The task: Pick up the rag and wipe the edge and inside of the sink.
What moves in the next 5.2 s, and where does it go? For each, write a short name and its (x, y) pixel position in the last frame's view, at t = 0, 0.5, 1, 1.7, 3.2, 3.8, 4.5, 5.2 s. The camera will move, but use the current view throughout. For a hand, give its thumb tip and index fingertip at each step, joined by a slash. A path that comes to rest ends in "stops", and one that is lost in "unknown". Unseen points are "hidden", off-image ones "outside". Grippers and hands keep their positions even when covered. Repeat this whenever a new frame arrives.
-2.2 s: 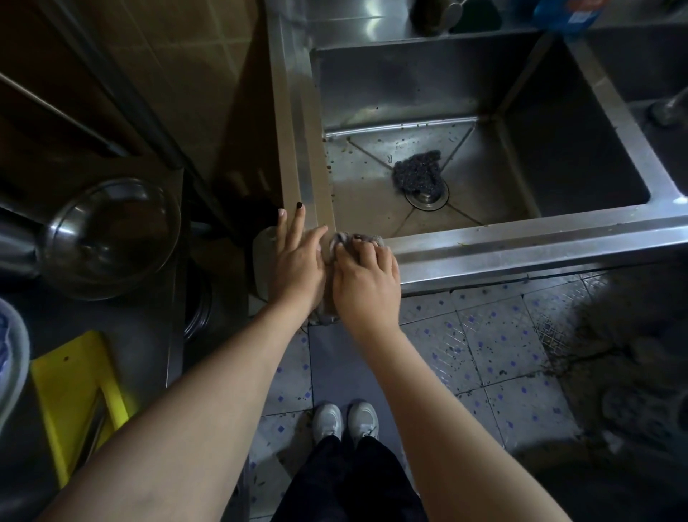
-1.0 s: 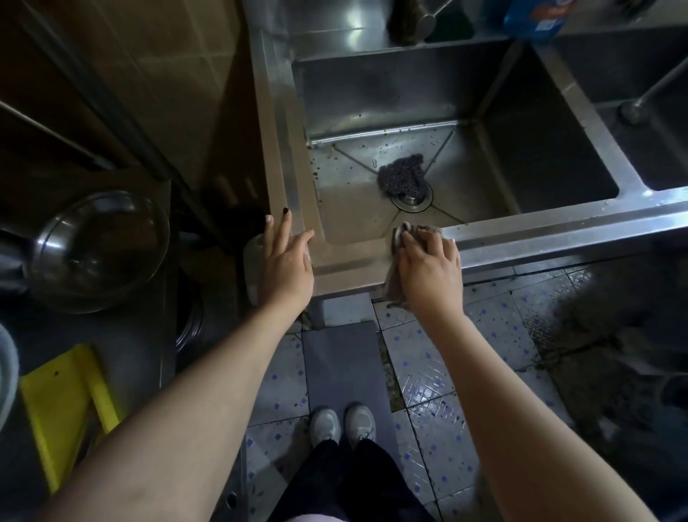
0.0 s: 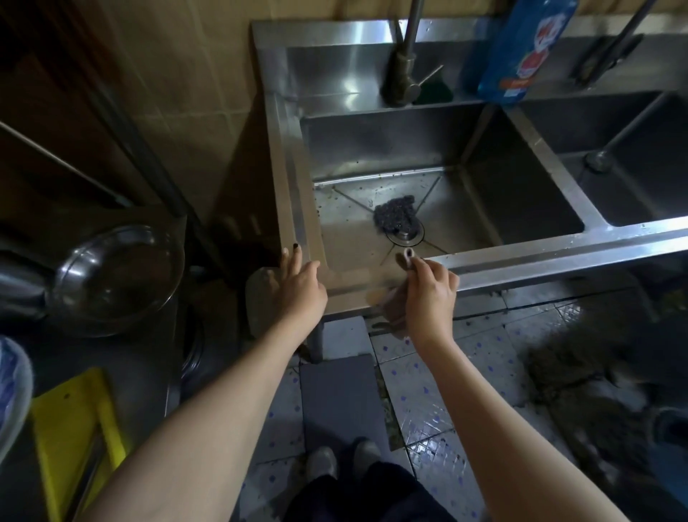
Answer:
gray rag: (400, 293) (453, 276) (455, 272) (475, 269) (459, 271) (491, 263) (530, 268) (577, 251)
left hand: (312, 276)/(317, 255) (377, 272)/(375, 253) (416, 259)/(408, 246) (423, 258)/(410, 262) (419, 266)/(411, 269) (423, 261)/(411, 267) (459, 264)/(439, 262) (524, 243)/(508, 244)
right hand: (415, 271)/(413, 259) (465, 255)/(458, 241) (456, 269)/(443, 266) (479, 260)/(469, 248) (461, 272)/(453, 261) (485, 265)/(481, 258) (540, 245)/(528, 241) (582, 224)/(562, 222)

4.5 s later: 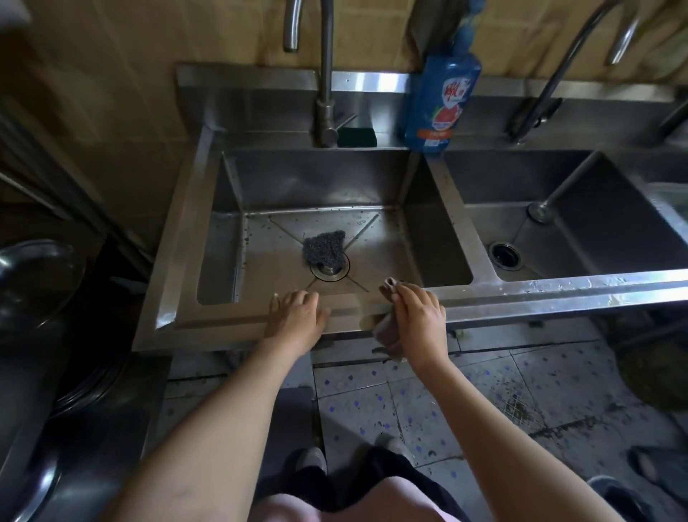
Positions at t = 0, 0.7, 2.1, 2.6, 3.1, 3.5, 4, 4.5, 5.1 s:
gray rag: (389, 317) (444, 304) (411, 304) (480, 299) (480, 308) (494, 304) (485, 310) (478, 277) (462, 228)
left hand: (328, 306)/(317, 303) (401, 291)/(392, 290) (390, 298)/(390, 296) (406, 292)/(393, 302) (409, 291)/(393, 301) (407, 292)/(390, 298) (442, 280)/(432, 278) (441, 271)/(430, 285) (440, 271)/(431, 289)
right hand: (395, 296)/(395, 290) (447, 277)/(436, 273) (414, 315)/(404, 300) (479, 295)/(473, 286) (480, 293)/(475, 276) (492, 303)/(483, 291) (482, 295)/(473, 276) (465, 249)/(454, 238) (458, 218)/(453, 206)

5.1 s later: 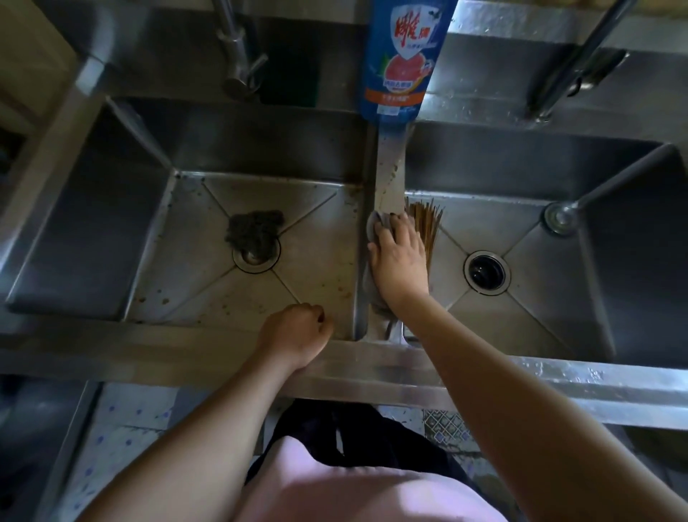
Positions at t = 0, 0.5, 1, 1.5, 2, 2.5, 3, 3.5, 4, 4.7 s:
gray rag: (382, 253) (380, 259) (382, 238) (387, 244) (383, 187) (384, 157) (391, 180) (389, 153) (394, 163) (390, 193)
left hand: (331, 310)/(319, 328) (330, 309)/(323, 317) (333, 310)/(321, 320) (379, 275)/(375, 265) (378, 234)/(378, 241) (380, 232)/(369, 239) (381, 233)/(375, 239) (380, 237)/(370, 239) (379, 237)/(373, 236) (383, 232)/(382, 238)
right hand: (375, 239)/(380, 217) (376, 258)/(377, 224) (377, 232)/(378, 202) (386, 241)/(383, 207) (382, 192)/(378, 154) (381, 150)/(382, 124) (387, 178)/(390, 149) (385, 151)/(392, 123) (383, 160)/(391, 137) (385, 186)/(389, 162)

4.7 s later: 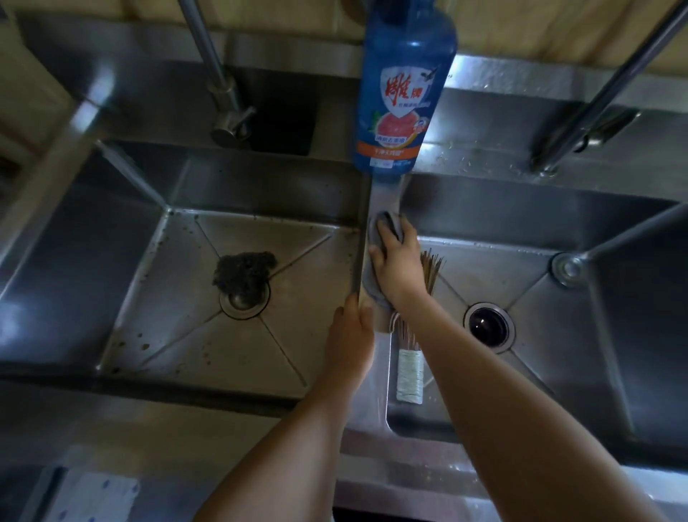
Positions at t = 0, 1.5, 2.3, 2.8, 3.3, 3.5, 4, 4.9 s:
gray rag: (381, 250) (319, 147) (321, 147) (317, 161) (298, 210) (272, 219) (184, 258) (185, 269)
left hand: (371, 296)/(371, 298) (288, 148)/(293, 129) (285, 168)/(291, 131) (287, 164)/(292, 135) (241, 189)/(242, 168) (202, 208)/(199, 190) (121, 261)/(121, 246) (156, 300)/(156, 274)
right hand: (375, 242)/(381, 217) (311, 166)/(318, 133) (307, 162)/(320, 129) (315, 183)/(319, 142) (295, 206)/(298, 184) (272, 213)/(274, 187) (191, 246)/(192, 226) (176, 274)/(186, 260)

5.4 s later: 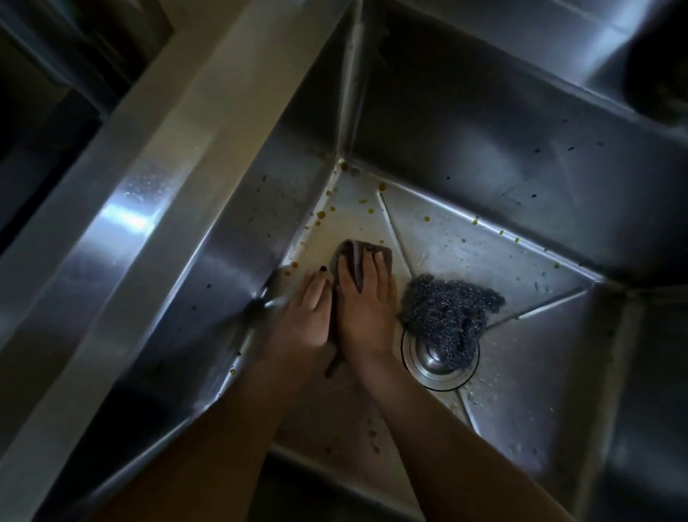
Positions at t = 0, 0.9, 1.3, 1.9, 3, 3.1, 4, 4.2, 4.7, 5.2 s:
gray rag: (358, 274) (362, 268) (359, 218) (367, 265) (382, 265) (403, 265) (539, 267) (511, 262) (410, 249) (403, 225)
steel wool scrubber: (448, 315) (448, 315) (448, 315) (448, 315) (448, 315) (448, 315) (443, 357) (430, 352) stops
left hand: (327, 303)/(326, 272) (317, 357)/(312, 296) (332, 337)/(318, 274) (312, 331)/(311, 297) (346, 310)/(327, 268) (356, 307)/(339, 271) (446, 370)/(456, 317) (433, 318)/(426, 274) (388, 264)/(371, 231) (383, 270)/(367, 244)
right hand: (343, 290)/(344, 268) (353, 280)/(351, 248) (342, 219)/(349, 190) (351, 277)/(357, 259) (402, 226)/(394, 212) (429, 225)/(421, 208) (568, 236)/(561, 211) (535, 232)/(529, 208) (407, 252)/(406, 227) (398, 244)/(396, 217)

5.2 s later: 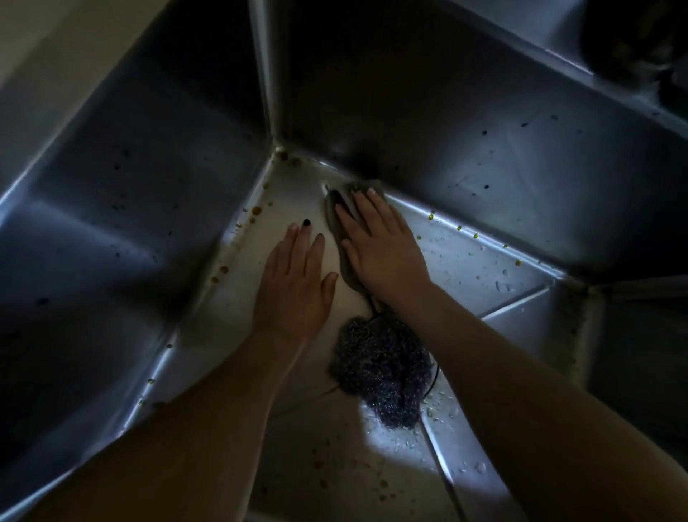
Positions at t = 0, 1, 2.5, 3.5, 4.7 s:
gray rag: (353, 221) (366, 228) (427, 248) (445, 303) (477, 305)
left hand: (330, 272)/(313, 243) (329, 272)/(312, 238) (334, 271)/(316, 232) (417, 282)/(415, 238) (420, 290)/(410, 242)
right hand: (347, 242)/(345, 212) (361, 247)/(359, 214) (411, 257)/(422, 228) (427, 321)/(444, 288) (459, 309)/(472, 292)

